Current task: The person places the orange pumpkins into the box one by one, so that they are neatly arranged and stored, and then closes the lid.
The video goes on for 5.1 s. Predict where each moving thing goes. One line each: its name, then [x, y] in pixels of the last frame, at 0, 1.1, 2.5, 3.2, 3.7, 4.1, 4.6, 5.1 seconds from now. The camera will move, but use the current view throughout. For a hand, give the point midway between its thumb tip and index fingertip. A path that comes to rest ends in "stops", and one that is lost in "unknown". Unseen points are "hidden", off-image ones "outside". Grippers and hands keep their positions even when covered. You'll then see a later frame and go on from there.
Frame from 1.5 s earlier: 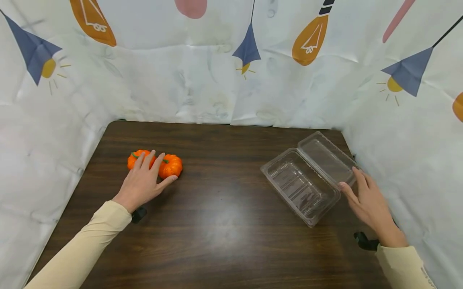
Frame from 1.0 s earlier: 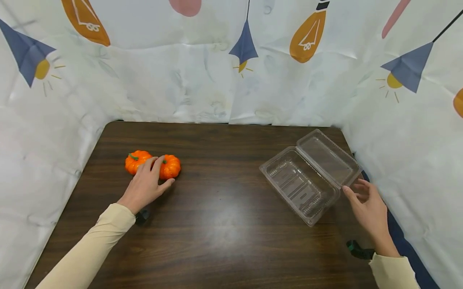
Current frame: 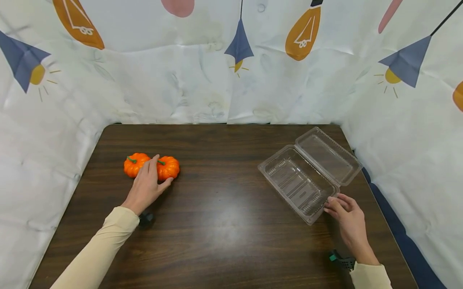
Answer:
small orange pumpkin: [168, 168] [167, 167] [166, 165] [166, 162] [166, 162] [168, 160] [174, 158] [181, 158]
clear plastic box with hinged lid: [308, 174] [307, 174] [296, 172] [284, 171] [277, 171] [270, 172] [258, 170] [247, 170]
left hand: [155, 168] [154, 169] [154, 167] [154, 165] [155, 164] [157, 163] [163, 162] [170, 162]
right hand: [329, 198] [324, 199] [320, 190] [310, 187] [304, 186] [297, 185] [285, 181] [274, 177]

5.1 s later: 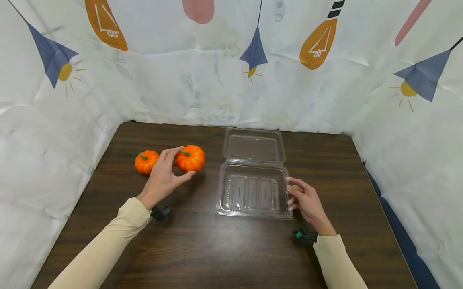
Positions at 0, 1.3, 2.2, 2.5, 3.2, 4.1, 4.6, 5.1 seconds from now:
small orange pumpkin: [191, 158] [224, 169] [240, 181] [242, 183] [243, 186] [243, 188] stops
clear plastic box with hinged lid: [254, 174] [236, 174] [233, 174] stops
left hand: [180, 161] [215, 172] [231, 182] [234, 185] [236, 187] stops
right hand: [281, 184] [262, 181] [259, 182] stops

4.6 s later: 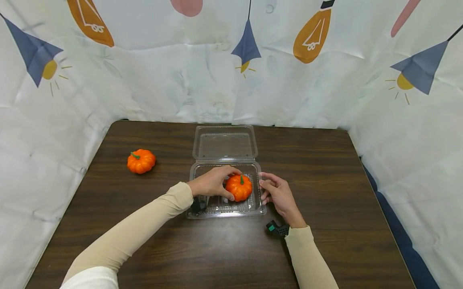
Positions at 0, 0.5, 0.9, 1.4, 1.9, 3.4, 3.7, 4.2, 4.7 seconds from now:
left hand: [232, 187] [232, 186] [230, 180] [224, 176] [213, 170] [141, 148] [128, 146] [120, 153] [123, 158]

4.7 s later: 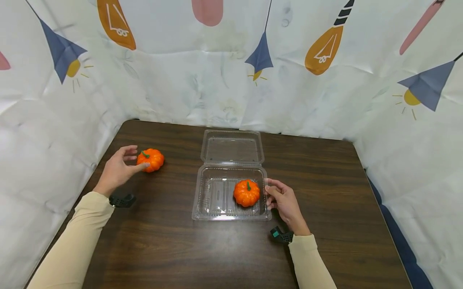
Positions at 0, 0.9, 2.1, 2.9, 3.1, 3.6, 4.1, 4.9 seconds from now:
small orange pumpkin: [150, 161] [151, 159] [150, 160] [156, 158] [159, 157] [165, 157] [175, 157] [192, 160]
left hand: [134, 155] [134, 156] [136, 158] [142, 156] [145, 156] [152, 156] [161, 156] [179, 160]

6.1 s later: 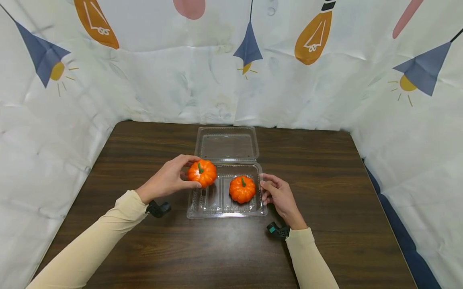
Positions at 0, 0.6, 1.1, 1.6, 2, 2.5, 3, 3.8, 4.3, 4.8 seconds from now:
small orange pumpkin: [203, 173] [208, 179] [211, 183] [213, 186] [214, 188] stops
left hand: [192, 175] [200, 179] [203, 183] [205, 186] [208, 189] [209, 189] [206, 184] [194, 163] [187, 150] [185, 147]

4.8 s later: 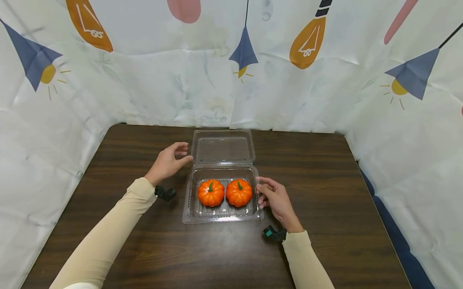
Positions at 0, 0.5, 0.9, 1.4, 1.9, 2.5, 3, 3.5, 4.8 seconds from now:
left hand: [181, 151] [183, 147] [184, 148] [185, 148] [185, 144] [184, 139] [181, 130] [181, 131] [184, 150]

